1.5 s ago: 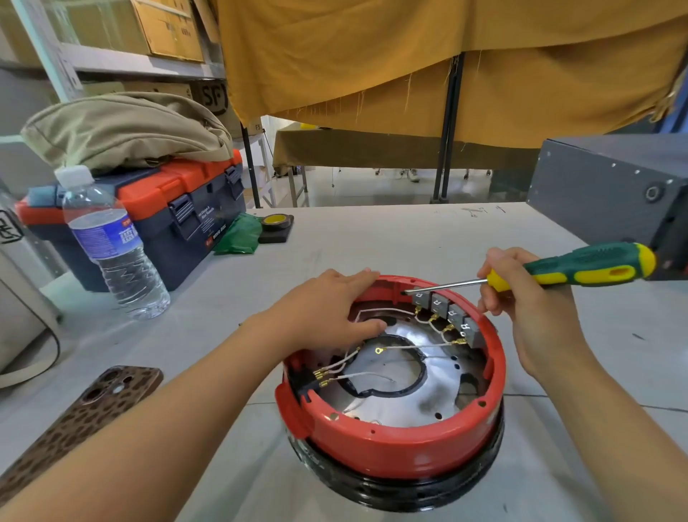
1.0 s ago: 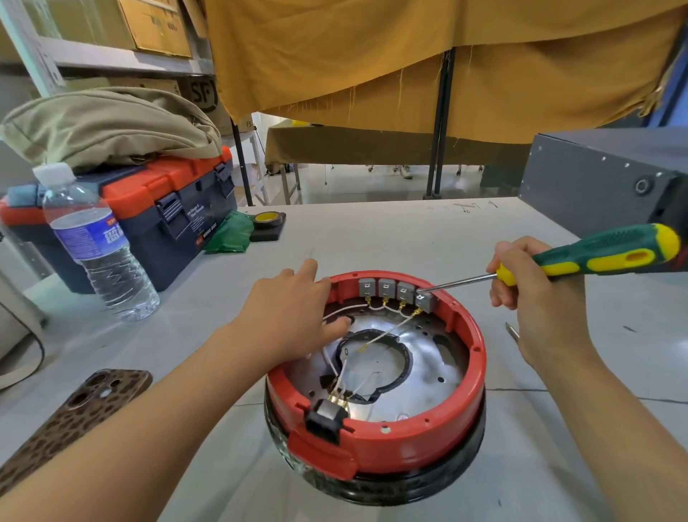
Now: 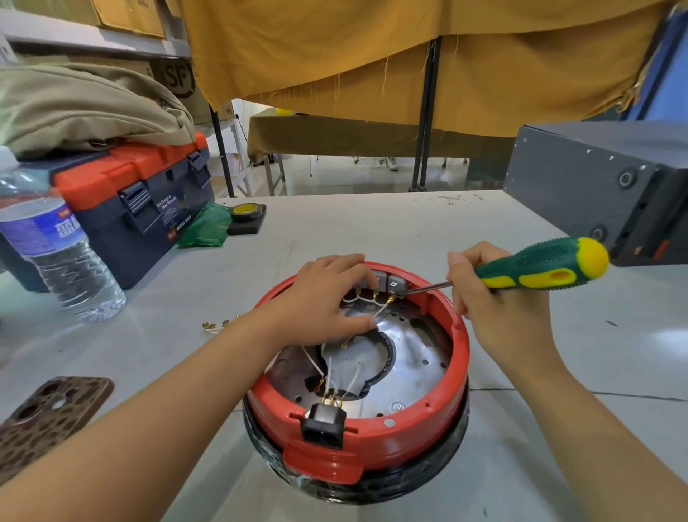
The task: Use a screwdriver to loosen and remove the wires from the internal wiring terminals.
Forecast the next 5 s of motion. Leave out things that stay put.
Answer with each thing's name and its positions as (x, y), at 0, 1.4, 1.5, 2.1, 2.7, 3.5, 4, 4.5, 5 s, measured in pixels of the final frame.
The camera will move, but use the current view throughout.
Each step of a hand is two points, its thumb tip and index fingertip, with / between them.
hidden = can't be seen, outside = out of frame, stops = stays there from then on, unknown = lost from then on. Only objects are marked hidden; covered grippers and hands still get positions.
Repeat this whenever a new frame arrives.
green and yellow screwdriver: (511, 273) (493, 268) (506, 265) (520, 261) (522, 261) (516, 249) (531, 251) (525, 254) (521, 254)
left hand: (375, 316)/(379, 282) (379, 324)/(389, 296) (379, 325)/(389, 296) (380, 327)/(390, 296) (380, 329)/(390, 299) (381, 327)/(390, 301) (372, 303)/(373, 270) (367, 318)/(368, 258) (390, 335)/(389, 294)
right hand: (450, 249)/(454, 282) (446, 253)/(456, 285) (455, 249)/(462, 283) (471, 247)/(470, 279) (471, 249)/(476, 277) (468, 251)/(469, 270) (480, 240)/(477, 265) (471, 239)/(471, 271) (468, 244)/(467, 276)

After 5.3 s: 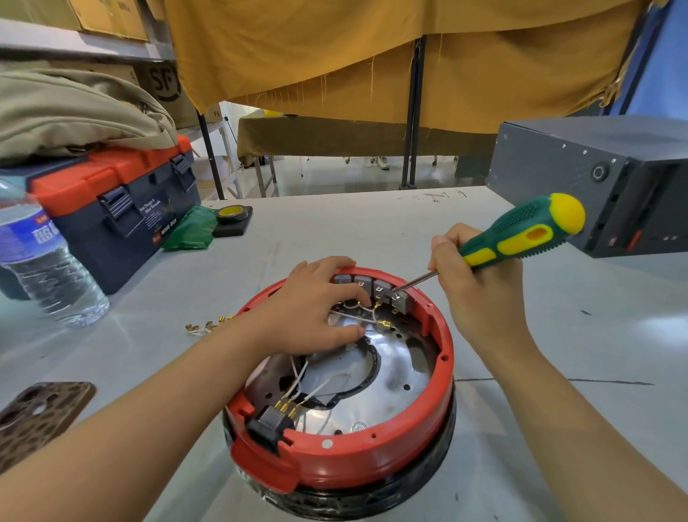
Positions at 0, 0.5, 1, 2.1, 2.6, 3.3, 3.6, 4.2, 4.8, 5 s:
green and yellow screwdriver: (486, 249) (484, 245) (453, 261) (477, 228) (460, 254) (464, 230) (474, 231) (476, 229) (473, 222) (471, 224)
right hand: (437, 239)/(440, 270) (438, 232)/(439, 272) (409, 248)/(421, 283) (436, 233)/(438, 257) (424, 237)/(429, 284) (426, 222)/(427, 261) (434, 227)/(434, 257) (434, 232)/(436, 255) (431, 232)/(434, 252) (427, 223)/(430, 253)

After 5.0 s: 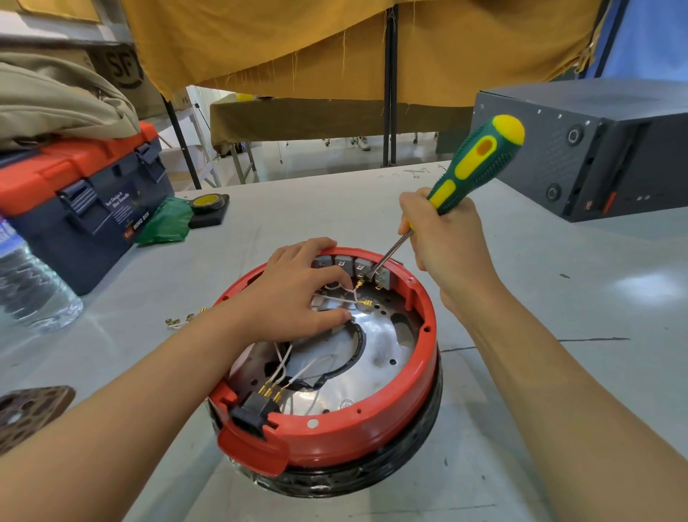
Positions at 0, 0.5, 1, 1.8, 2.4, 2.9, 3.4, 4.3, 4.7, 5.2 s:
green and yellow screwdriver: (447, 194) (454, 198) (437, 178) (452, 190) (439, 176) (454, 189) (449, 199) (431, 213) (433, 207) (457, 196)
left hand: (353, 308)/(359, 283) (352, 307)/(358, 282) (352, 308)/(358, 282) (353, 308)/(361, 282) (351, 308)/(358, 286) (352, 303)/(361, 285) (333, 291)/(345, 258) (351, 302)/(362, 272) (351, 308)/(362, 281) (357, 303)/(364, 280)
right hand: (403, 196)/(407, 226) (410, 192)/(418, 217) (395, 178)/(417, 204) (416, 193)/(431, 214) (402, 184)/(413, 203) (418, 190)/(433, 216) (411, 190)/(421, 214) (395, 201)/(415, 233) (398, 198)/(416, 229) (421, 194)/(432, 215)

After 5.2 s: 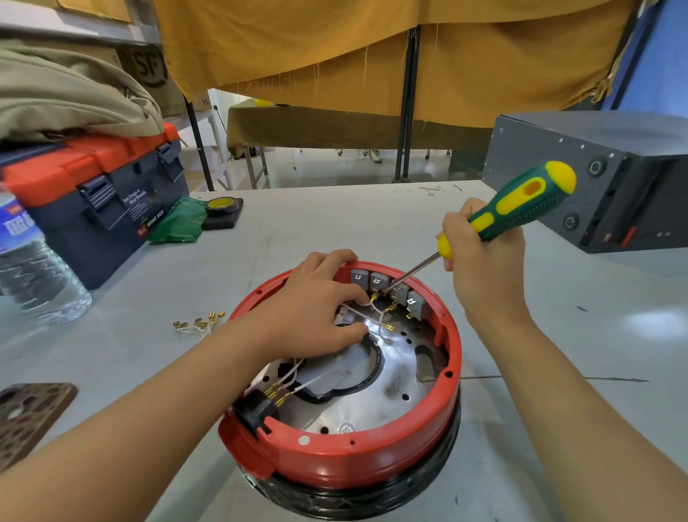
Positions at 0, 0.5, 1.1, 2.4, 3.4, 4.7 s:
green and yellow screwdriver: (484, 223) (484, 220) (481, 227) (507, 212) (478, 230) (488, 225)
left hand: (370, 321)/(378, 298) (369, 323)/(377, 298) (369, 322)/(377, 296) (367, 320)/(375, 297) (349, 316)/(354, 287) (374, 316)/(384, 294)
right hand: (447, 217)/(457, 240) (447, 218)/(459, 237) (440, 217)/(456, 242) (467, 213)/(479, 234) (437, 216)/(444, 242) (448, 218)/(460, 242)

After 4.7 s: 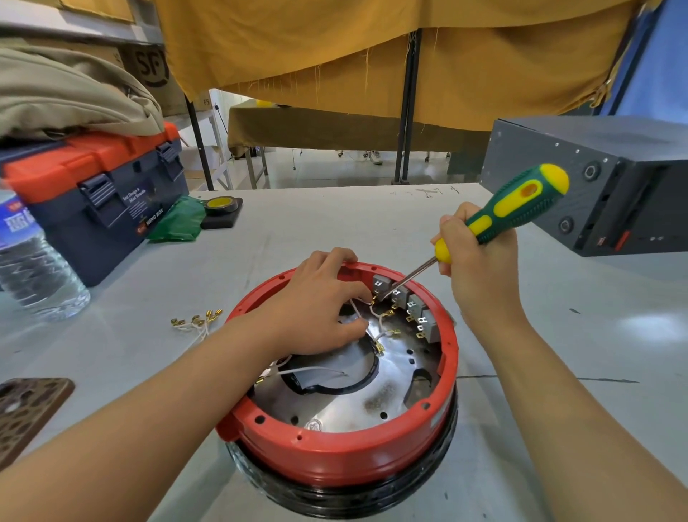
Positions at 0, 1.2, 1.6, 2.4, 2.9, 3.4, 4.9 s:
green and yellow screwdriver: (480, 226) (481, 227) (484, 224) (479, 226) (508, 222) (522, 226) (468, 236)
left hand: (369, 315)/(379, 293) (368, 310)/(377, 294) (353, 292)/(375, 289) (354, 294)/(370, 293) (353, 289)/(355, 295) (350, 268)/(352, 279) (327, 281)/(351, 262)
right hand: (442, 220)/(453, 243) (442, 216)/(452, 242) (445, 219)/(455, 241) (442, 225)/(452, 245) (466, 214)/(474, 225) (495, 197)/(493, 215) (437, 207)/(427, 225)

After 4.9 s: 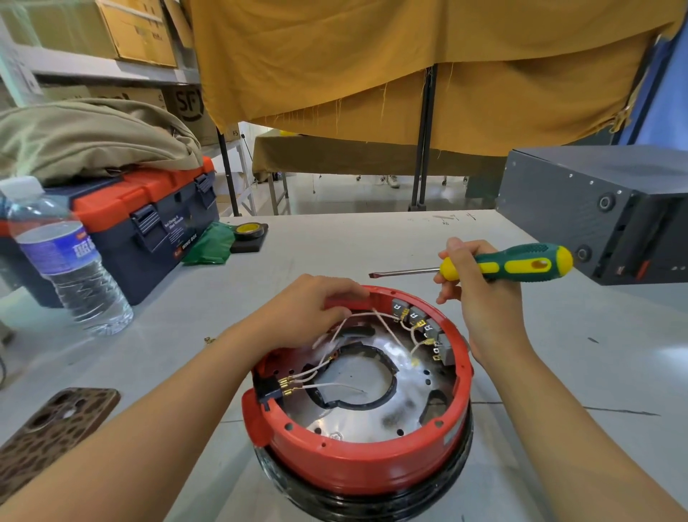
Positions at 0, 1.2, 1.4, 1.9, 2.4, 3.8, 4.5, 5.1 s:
green and yellow screwdriver: (482, 267) (464, 269) (455, 275) (462, 271) (481, 265) (486, 268) (500, 257) (525, 251)
round red and black electric cooker: (361, 403) (379, 392) (378, 393) (382, 407) (367, 405) (334, 403) (346, 404) (348, 403)
left hand: (349, 306)/(371, 288) (331, 298)/(319, 282) (302, 315)/(296, 303) (307, 330)/(318, 300) (332, 302)/(361, 282) (362, 300)/(379, 280) (383, 324)/(379, 310) (403, 349)/(389, 283)
right hand: (452, 240)/(442, 256) (426, 253)/(420, 256) (418, 260)/(411, 259) (426, 258)/(416, 261) (442, 247)/(439, 277) (441, 253)/(443, 279) (458, 248)/(466, 279) (482, 230)/(492, 272)

